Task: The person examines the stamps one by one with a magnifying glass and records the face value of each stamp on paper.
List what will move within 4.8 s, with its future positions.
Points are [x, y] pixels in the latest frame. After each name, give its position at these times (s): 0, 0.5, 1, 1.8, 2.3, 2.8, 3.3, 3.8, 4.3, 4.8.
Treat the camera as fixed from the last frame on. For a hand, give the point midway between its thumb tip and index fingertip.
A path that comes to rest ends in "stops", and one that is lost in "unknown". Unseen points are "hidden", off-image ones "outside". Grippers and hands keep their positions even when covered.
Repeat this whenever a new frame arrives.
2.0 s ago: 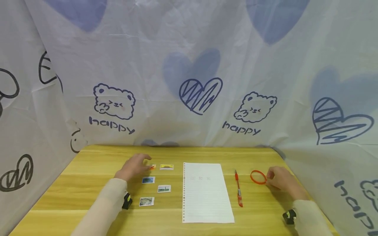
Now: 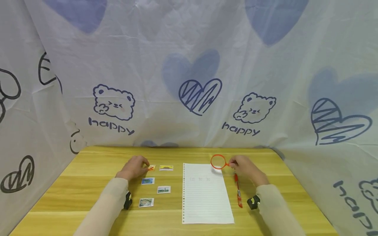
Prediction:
orange magnifying glass: [221, 162] [204, 161] [190, 162] [173, 164] [164, 165] [161, 166] stops
right hand: [226, 163] [211, 161] [198, 161] [181, 163] [174, 163] [170, 163] stops

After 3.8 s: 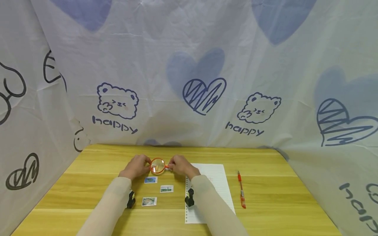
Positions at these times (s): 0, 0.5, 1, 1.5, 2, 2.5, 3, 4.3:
orange magnifying glass: [160, 166] [160, 166] [162, 167] [177, 165] [198, 167] [217, 167] [233, 171] [260, 179]
right hand: [169, 164] [169, 165] [171, 164] [185, 163] [206, 166] [224, 166] [240, 172] [264, 181]

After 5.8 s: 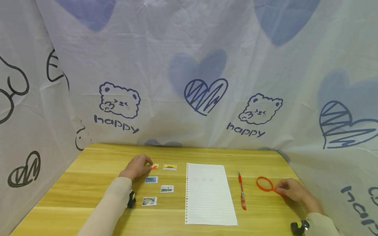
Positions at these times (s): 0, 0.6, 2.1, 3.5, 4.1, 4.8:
red pen: [242, 191] [242, 191] [242, 192] [235, 182] [232, 167] [222, 170]
left hand: [153, 164] [156, 162] [187, 183] stops
right hand: [270, 185] [257, 175] [236, 178] [233, 176] [223, 170] [211, 173]

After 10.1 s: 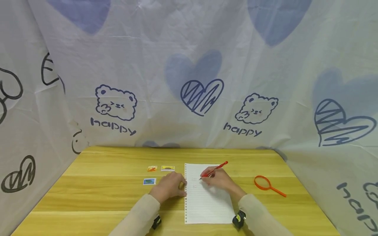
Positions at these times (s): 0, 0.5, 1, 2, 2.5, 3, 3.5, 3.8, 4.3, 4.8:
red pen: [214, 170] [223, 170] [228, 181] [239, 188] [241, 190] [241, 191] stops
right hand: [200, 175] [212, 171] [224, 171] [233, 173] [234, 174] [234, 175] stops

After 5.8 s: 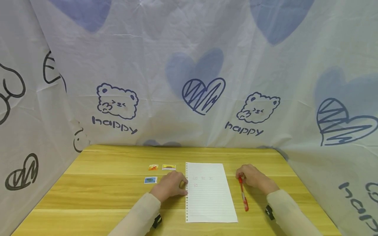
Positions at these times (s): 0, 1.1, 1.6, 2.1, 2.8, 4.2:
left hand: [186, 185] [186, 183] [171, 166] [165, 163] stops
right hand: [237, 176] [237, 173] [242, 169] [251, 172] [259, 175] [270, 185]

